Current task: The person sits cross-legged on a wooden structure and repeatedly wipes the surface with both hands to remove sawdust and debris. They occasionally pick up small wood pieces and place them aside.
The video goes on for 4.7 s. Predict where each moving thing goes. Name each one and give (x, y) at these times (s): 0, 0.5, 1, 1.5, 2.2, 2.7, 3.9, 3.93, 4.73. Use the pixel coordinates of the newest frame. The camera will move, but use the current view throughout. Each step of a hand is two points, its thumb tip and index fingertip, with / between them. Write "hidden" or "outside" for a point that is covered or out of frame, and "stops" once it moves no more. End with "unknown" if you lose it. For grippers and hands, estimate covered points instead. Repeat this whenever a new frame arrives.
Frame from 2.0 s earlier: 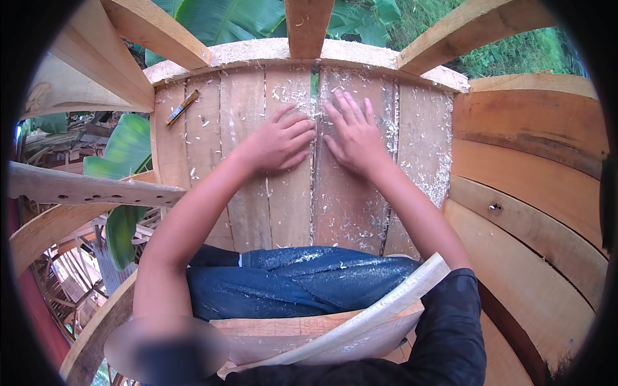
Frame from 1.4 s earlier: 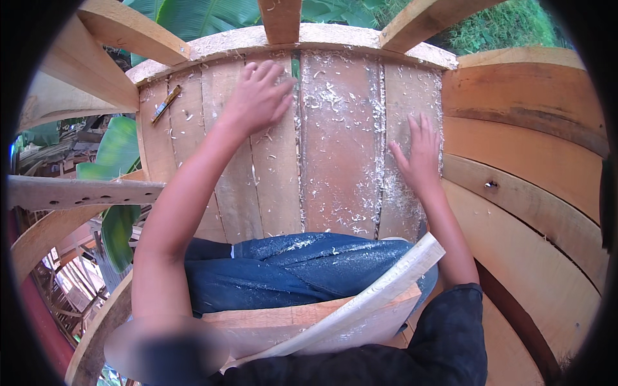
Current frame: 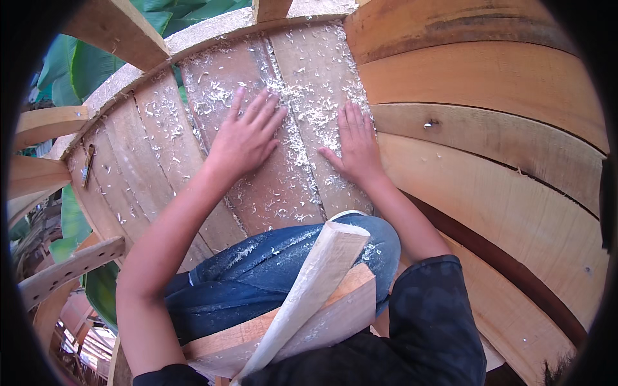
pale wood shavings: (304, 104) (280, 102) (274, 103) (272, 92) (229, 84) (209, 88) (219, 88) (218, 88) (188, 97)
left hand: (278, 140)/(287, 107) (207, 167)/(210, 129) (182, 184)/(178, 146) (186, 182)/(183, 145) unknown
right hand: (318, 151)/(337, 110) (281, 136)/(295, 87) (265, 79)/(279, 49) (263, 59)/(275, 41) (229, 95)/(244, 57) (182, 117)/(198, 72) (236, 117)/(246, 76) (228, 116)/(235, 75) (191, 120)/(182, 85)

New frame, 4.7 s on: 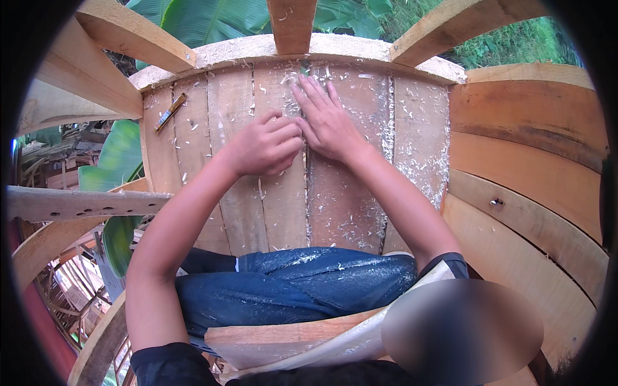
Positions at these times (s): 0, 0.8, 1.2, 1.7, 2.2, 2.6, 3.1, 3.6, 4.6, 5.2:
pale wood shavings: (304, 96) (302, 95) (297, 82) (292, 83) (327, 90) (322, 95) (360, 140) (370, 152) (357, 119) (342, 121)
left hand: (290, 159)/(306, 135) (283, 121)/(263, 87) (285, 96)/(271, 66) (284, 91)/(291, 68) (288, 114)/(283, 79) (295, 136)/(300, 97) (286, 134)/(277, 92) (349, 230)/(375, 213) (364, 140)/(360, 96) (355, 124)/(355, 84)
right hand: (300, 118)/(303, 82) (305, 114)/(324, 74) (296, 110)/(306, 76) (294, 115)/(290, 90) (327, 130)/(336, 98) (328, 107)/(343, 77) (386, 164)/(409, 134) (387, 157)/(404, 125) unknown

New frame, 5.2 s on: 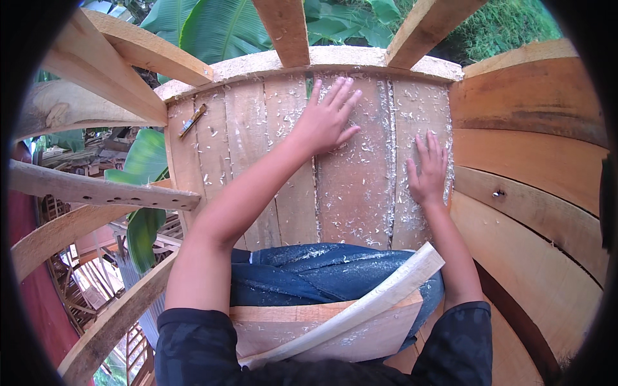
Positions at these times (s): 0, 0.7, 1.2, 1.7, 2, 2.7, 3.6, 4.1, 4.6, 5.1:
pale wood shavings: (348, 125) (332, 127) (331, 123) (341, 120) (342, 117) (351, 118) (347, 120) (350, 118) (336, 124) (332, 117)
left hand: (360, 127)/(357, 90) (314, 144)/(295, 102) (322, 121)/(295, 84) (352, 116)/(343, 80) (329, 112)/(295, 78) (375, 116)/(364, 80) (362, 150)/(369, 110) (359, 125)/(347, 86) (292, 159)/(267, 119) (330, 151)/(323, 105)

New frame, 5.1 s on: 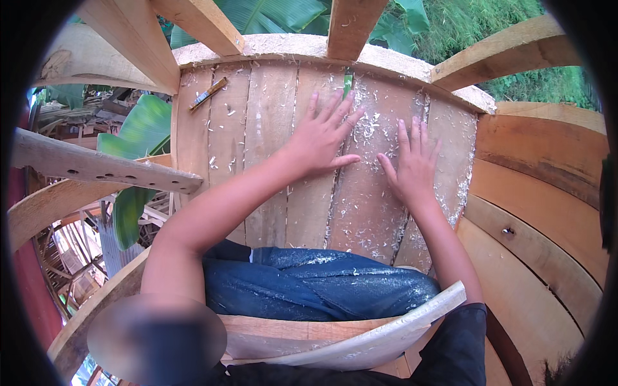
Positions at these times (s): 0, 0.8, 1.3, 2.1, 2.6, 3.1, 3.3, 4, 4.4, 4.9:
pale wood shavings: (365, 121) (364, 118) (368, 119) (388, 151) (386, 158) (391, 166) (392, 154) (380, 144) (374, 125) (369, 100)
left hand: (356, 155)/(358, 106) (347, 132)/(344, 108) (341, 102)/(338, 86) (351, 216)/(375, 203) (362, 235)/(389, 227) (385, 227)/(403, 215) (393, 193)/(407, 179) (295, 142)/(298, 107) (289, 156)/(293, 115) (293, 156)/(300, 121)
right hand: (372, 155)/(393, 121) (420, 170)/(447, 147) (433, 175)/(462, 155) (417, 197)/(445, 172) (398, 195)/(416, 162) (419, 205)/(438, 180) (421, 204)/(437, 180) (366, 195)/(382, 156) (348, 168)/(367, 128) (345, 138)/(359, 102)

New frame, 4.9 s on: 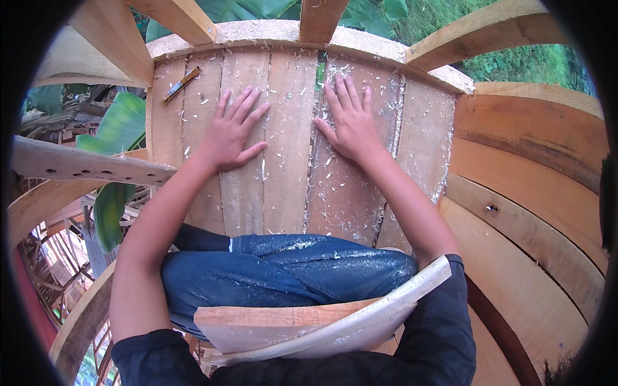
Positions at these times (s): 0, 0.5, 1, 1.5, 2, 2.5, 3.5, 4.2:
pale wood shavings: (340, 82) (344, 95) (346, 89) (347, 92) (337, 102) (343, 108) (349, 101) (342, 120)
left hand: (265, 143)/(271, 107) (348, 147)/(362, 114) (351, 117)/(356, 79) (351, 107)/(351, 67) (307, 89)/(277, 52) (318, 112)/(299, 66) (360, 150)/(373, 105) (288, 122)/(288, 78)
right hand: (317, 121)/(330, 84) (396, 159)/(416, 130) stops

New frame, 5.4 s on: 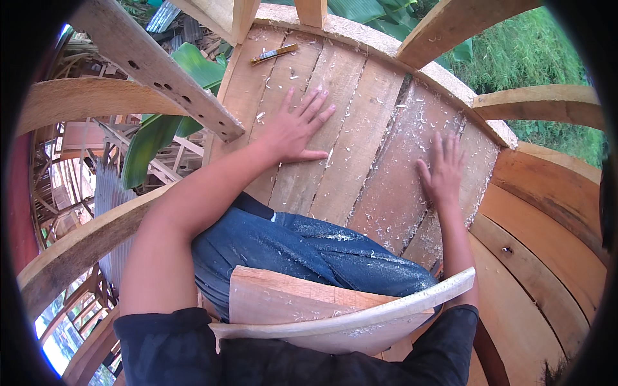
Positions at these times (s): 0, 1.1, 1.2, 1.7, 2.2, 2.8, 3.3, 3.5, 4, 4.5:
pale wood shavings: (406, 140) (406, 140) (406, 140) (404, 164) (406, 145) (410, 143) (407, 144) (416, 143) (418, 134) (419, 127)
left hand: (324, 156)/(333, 106) (350, 105)/(331, 64) (331, 107)/(315, 69) (374, 227)/(403, 220) (398, 194)/(418, 180) (375, 179)/(403, 167) (316, 157)/(339, 112) (316, 156)/(339, 110) (313, 157)/(335, 111) (315, 159)/(332, 111)
right hand: (412, 164)/(428, 136) (428, 195)/(450, 172) (429, 190)/(453, 170) (426, 202)/(454, 179) (430, 213)/(458, 196) (437, 205)/(466, 194) (451, 175)/(478, 167) (406, 178)/(431, 151) (442, 149)/(465, 136) (447, 131)/(465, 123)

